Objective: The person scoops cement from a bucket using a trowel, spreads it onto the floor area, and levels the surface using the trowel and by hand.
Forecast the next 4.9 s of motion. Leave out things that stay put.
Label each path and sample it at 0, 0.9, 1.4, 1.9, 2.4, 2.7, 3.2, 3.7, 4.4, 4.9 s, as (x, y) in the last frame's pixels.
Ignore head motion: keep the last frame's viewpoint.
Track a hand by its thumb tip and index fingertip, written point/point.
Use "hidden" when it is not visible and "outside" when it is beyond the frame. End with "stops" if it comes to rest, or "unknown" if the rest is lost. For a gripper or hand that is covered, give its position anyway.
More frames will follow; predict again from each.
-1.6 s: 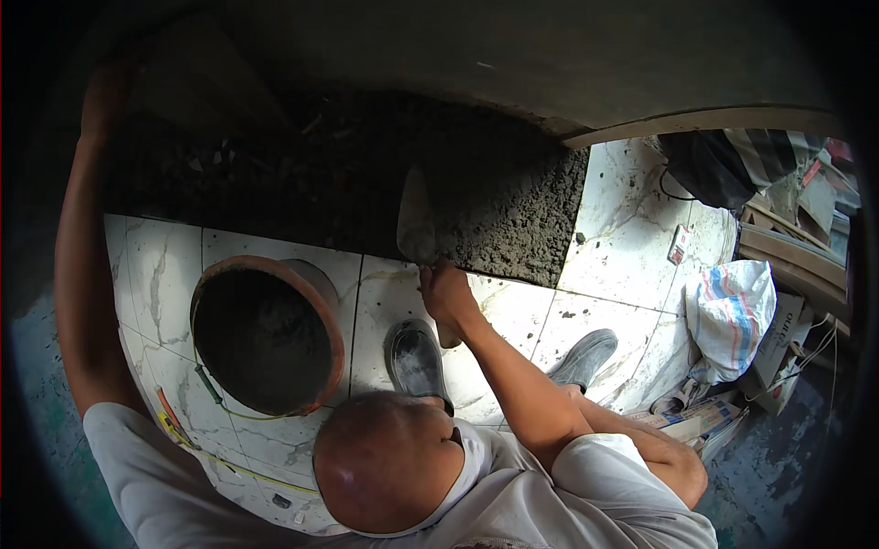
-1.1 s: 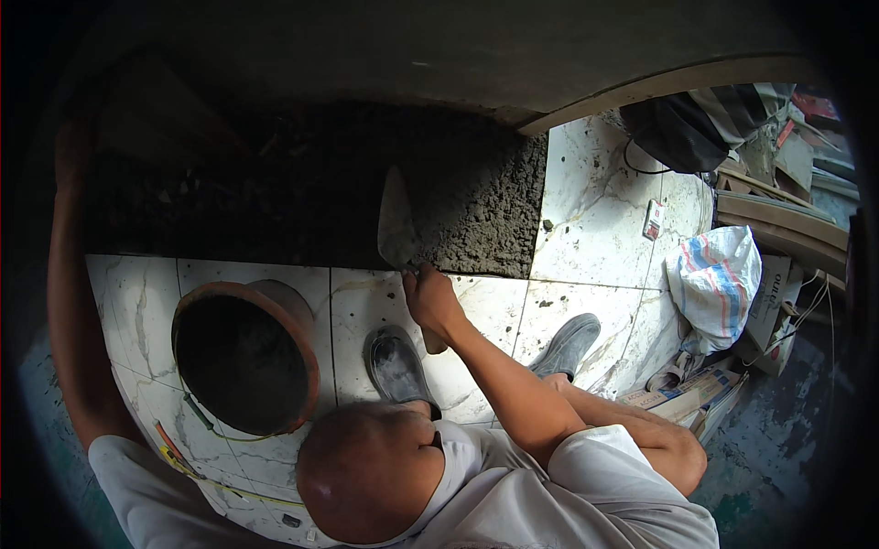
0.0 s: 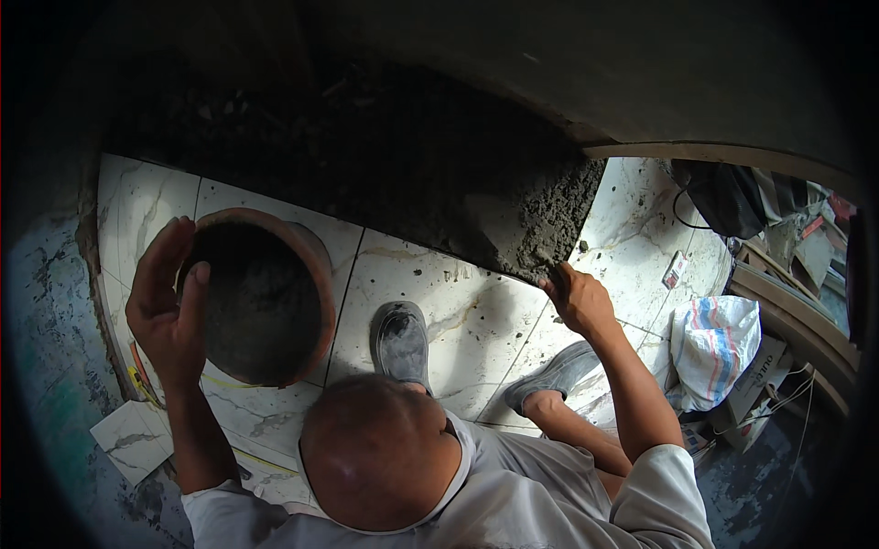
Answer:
metal trowel with wooden handle: (522, 250) (478, 162) (471, 200) (527, 166) (576, 216) (584, 242) (581, 218) (399, 206) (401, 183) (445, 241)
left hand: (200, 270)/(179, 228) (359, 385)/(359, 378) (430, 339)/(426, 329) (428, 339)/(424, 326) stops
right hand: (545, 281)/(560, 272) (486, 176)/(501, 198) (487, 223)/(496, 210) (516, 183)/(529, 187) (570, 228)/(577, 242) (585, 247)/(572, 265) (592, 230)/(593, 249) (409, 215)/(403, 232) (404, 202)/(400, 213) (445, 247)/(442, 261)

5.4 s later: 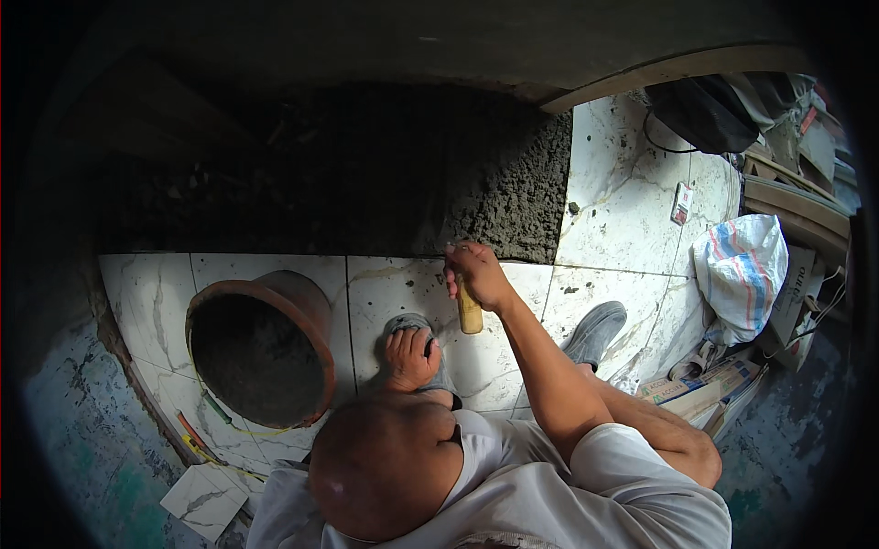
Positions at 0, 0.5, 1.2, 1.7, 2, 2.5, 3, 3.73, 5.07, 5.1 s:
metal trowel with wooden handle: (450, 239) (456, 201) (419, 201) (497, 260) (463, 271) (382, 284) (502, 291) (484, 283) (377, 239) (370, 232)
left hand: (434, 342)/(426, 330) (436, 343)/(428, 330) (435, 342)/(429, 330) (432, 342)/(425, 331) (435, 342)/(428, 330) (440, 340)/(431, 329) (436, 342)/(429, 330) (430, 274)/(417, 263) (418, 330)/(400, 315) (417, 330)/(399, 315)
right hand: (448, 245)/(448, 261) (448, 197)/(444, 213) (427, 211)/(426, 225) (498, 276)/(492, 290) (476, 288)/(480, 301) (402, 291)/(410, 306) (509, 303)/(513, 321) (497, 290)/(503, 307) (383, 241)/(390, 258) (385, 235)/(391, 253)

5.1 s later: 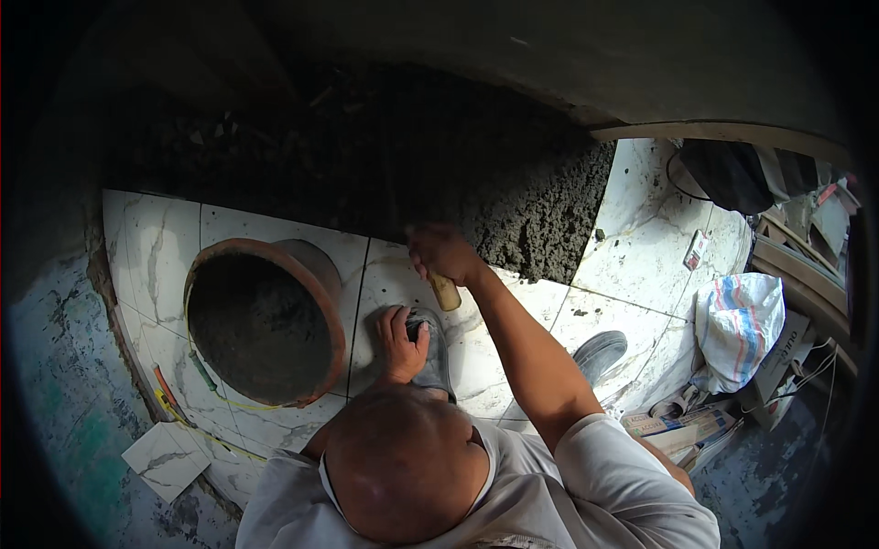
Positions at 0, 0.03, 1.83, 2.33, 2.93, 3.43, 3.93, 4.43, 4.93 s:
metal trowel with wooden handle: (404, 226) (398, 218) (502, 190) (555, 224) (519, 282) (482, 297) (492, 300) (551, 294) (584, 295)
right hand: (411, 230)/(413, 248) (413, 224)/(415, 243) (503, 192)/(496, 211) (553, 237)/(540, 251) (534, 297)/(533, 314) (500, 310)/(509, 326) (508, 310)/(518, 325) (564, 304)/(568, 319) (602, 305)/(609, 307)

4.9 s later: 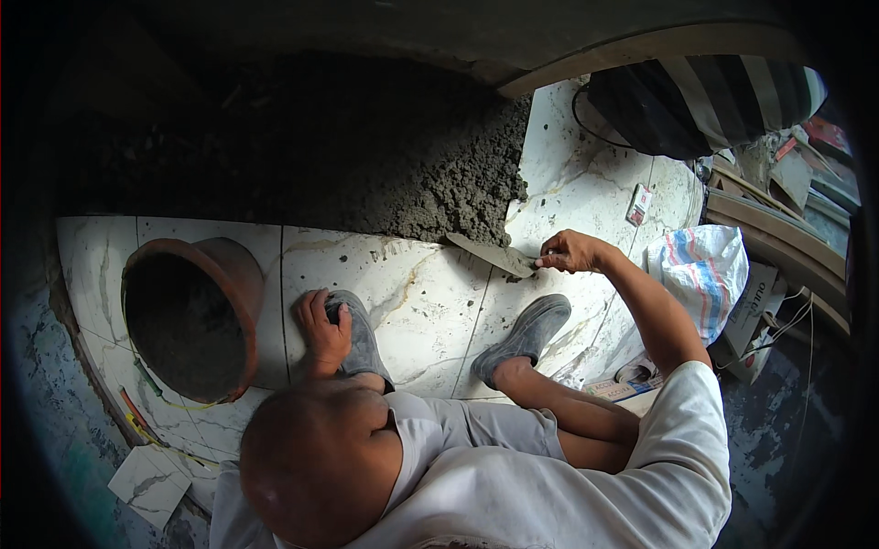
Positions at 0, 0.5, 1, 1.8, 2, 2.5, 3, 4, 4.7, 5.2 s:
metal trowel with wooden handle: (515, 261) (513, 244) (528, 233) (512, 178) (504, 260) (501, 285) (436, 250) (393, 218) (338, 219) (342, 220)
left hand: (343, 309)/(326, 292) (337, 307)/(321, 290) (328, 335)/(310, 318) (301, 405)/(280, 391) (300, 401)/(279, 384) (312, 349)/(298, 331) (344, 335)/(332, 318) (355, 328)/(340, 313) stops
right hand: (535, 269)/(546, 271) (538, 241)/(551, 245) (554, 237)/(568, 235) (536, 190)/(548, 191) (527, 256)/(536, 247) (524, 287)/(535, 277) (458, 253)/(473, 253) (406, 213)/(434, 212) (352, 208)/(386, 205) (354, 205)/(391, 206)

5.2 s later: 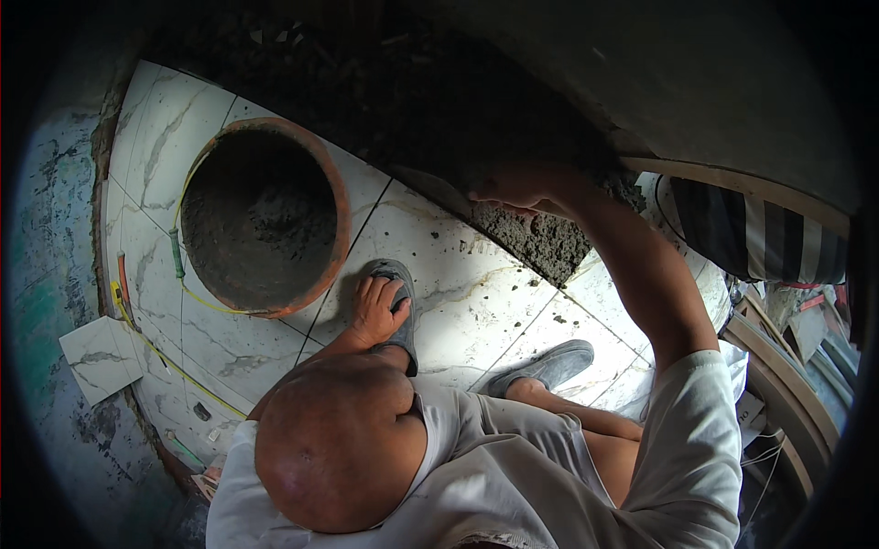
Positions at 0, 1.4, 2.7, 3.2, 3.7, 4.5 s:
metal trowel with wooden handle: (455, 200) (610, 218) (608, 203) (607, 221) (617, 222) (611, 202)
left hand: (404, 302)/(401, 283) (345, 303)/(346, 279) (276, 463)/(187, 397) (229, 453)/(156, 395) unknown
right hand: (474, 193)/(503, 210) (607, 229)/(590, 243) (610, 214)/(596, 230) (603, 232)/(589, 250) (617, 227)/(601, 242) (610, 214)/(598, 231)

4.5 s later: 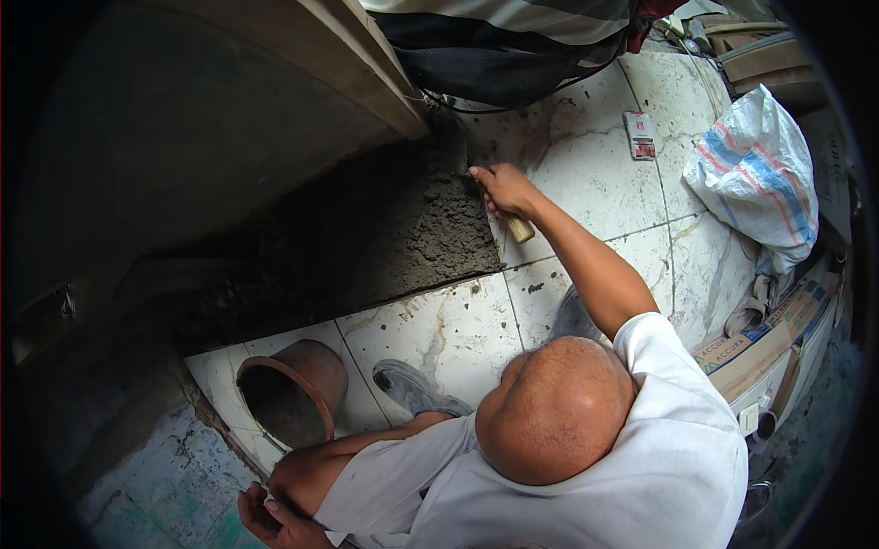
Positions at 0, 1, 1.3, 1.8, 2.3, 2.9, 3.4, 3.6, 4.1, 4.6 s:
metal trowel with wooden handle: (461, 162) (441, 204) (445, 202) (465, 218) (489, 155) (473, 147) (466, 146) (462, 151) (461, 136) (490, 142)
right hand: (472, 171)/(485, 190) (448, 215)/(451, 239) (453, 212)/(455, 236) (488, 237)/(494, 222) (512, 157)/(521, 159) (506, 153)/(505, 152) (501, 162)/(493, 151) (496, 151)/(496, 146) (499, 144)/(492, 137) (508, 148)/(524, 151)

